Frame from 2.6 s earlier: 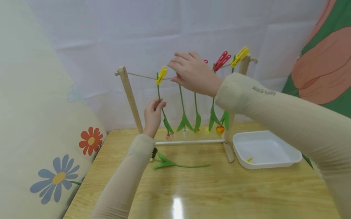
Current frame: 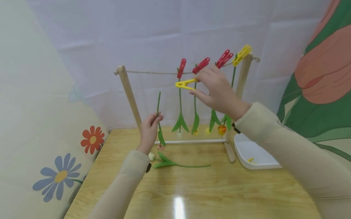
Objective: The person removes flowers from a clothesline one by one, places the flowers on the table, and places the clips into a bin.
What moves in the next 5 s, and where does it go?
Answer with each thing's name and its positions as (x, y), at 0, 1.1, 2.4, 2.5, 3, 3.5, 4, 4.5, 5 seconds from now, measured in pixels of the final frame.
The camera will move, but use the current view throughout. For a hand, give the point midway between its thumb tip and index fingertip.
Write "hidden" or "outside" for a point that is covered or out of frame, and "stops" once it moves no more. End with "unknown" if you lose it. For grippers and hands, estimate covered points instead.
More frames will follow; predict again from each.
pink tulip: (160, 126) (164, 126) (165, 142) (165, 142) (168, 144) (168, 147) (169, 150) (169, 154) (169, 156)
yellow clothespin: (186, 84) (216, 103) (236, 118) (237, 119) (241, 125) (244, 130) (247, 135) (249, 140) (247, 145)
left hand: (162, 115) (167, 124) (179, 141) (180, 142) (182, 147) (185, 152) (186, 157) (188, 163) (187, 166)
right hand: (193, 86) (221, 105) (245, 122) (246, 123) (248, 127) (252, 133) (254, 136) (254, 142) (253, 147)

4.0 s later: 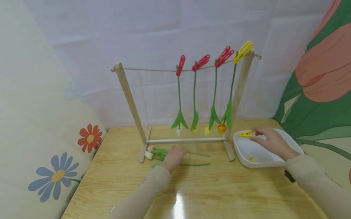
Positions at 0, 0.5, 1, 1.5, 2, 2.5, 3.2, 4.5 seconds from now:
pink tulip: (168, 151) (168, 155) (168, 157) (167, 156) (166, 155) (171, 162) stops
yellow clothespin: (247, 134) (249, 139) (247, 144) (244, 146) (243, 147) (244, 150) stops
left hand: (185, 156) (187, 162) (186, 164) (186, 164) (185, 165) (184, 161) (181, 140) (179, 115)
right hand: (254, 135) (254, 141) (253, 145) (249, 148) (248, 148) (248, 144) (249, 138) (243, 137)

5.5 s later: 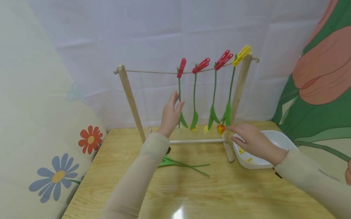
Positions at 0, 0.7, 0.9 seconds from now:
right hand: (229, 133) (204, 115) (197, 99)

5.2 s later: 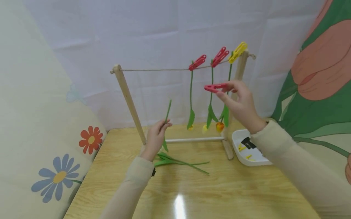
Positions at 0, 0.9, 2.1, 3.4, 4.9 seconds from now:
white tulip: (165, 127) (169, 132) (164, 148) (167, 157) (170, 163)
red clothespin: (216, 88) (228, 100) (232, 116) (244, 126) (254, 138)
left hand: (171, 122) (176, 131) (181, 148) (187, 161) (189, 169)
right hand: (223, 90) (234, 102) (237, 119) (249, 127) (256, 141)

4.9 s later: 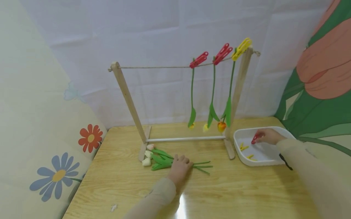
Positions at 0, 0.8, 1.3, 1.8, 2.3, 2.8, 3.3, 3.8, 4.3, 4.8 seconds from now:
red clothespin: (257, 138) hidden hidden (257, 148) stops
left hand: (190, 169) (190, 166) (191, 164) (185, 157) (183, 151) (184, 145) (184, 135) (188, 122) (192, 110) (193, 99)

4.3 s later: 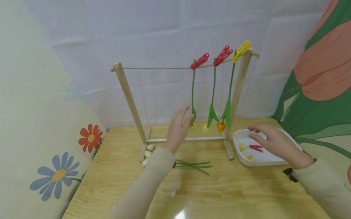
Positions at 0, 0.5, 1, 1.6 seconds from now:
left hand: (193, 111) (193, 100) (194, 91) unknown
right hand: (251, 133) (247, 129) (234, 118) unknown

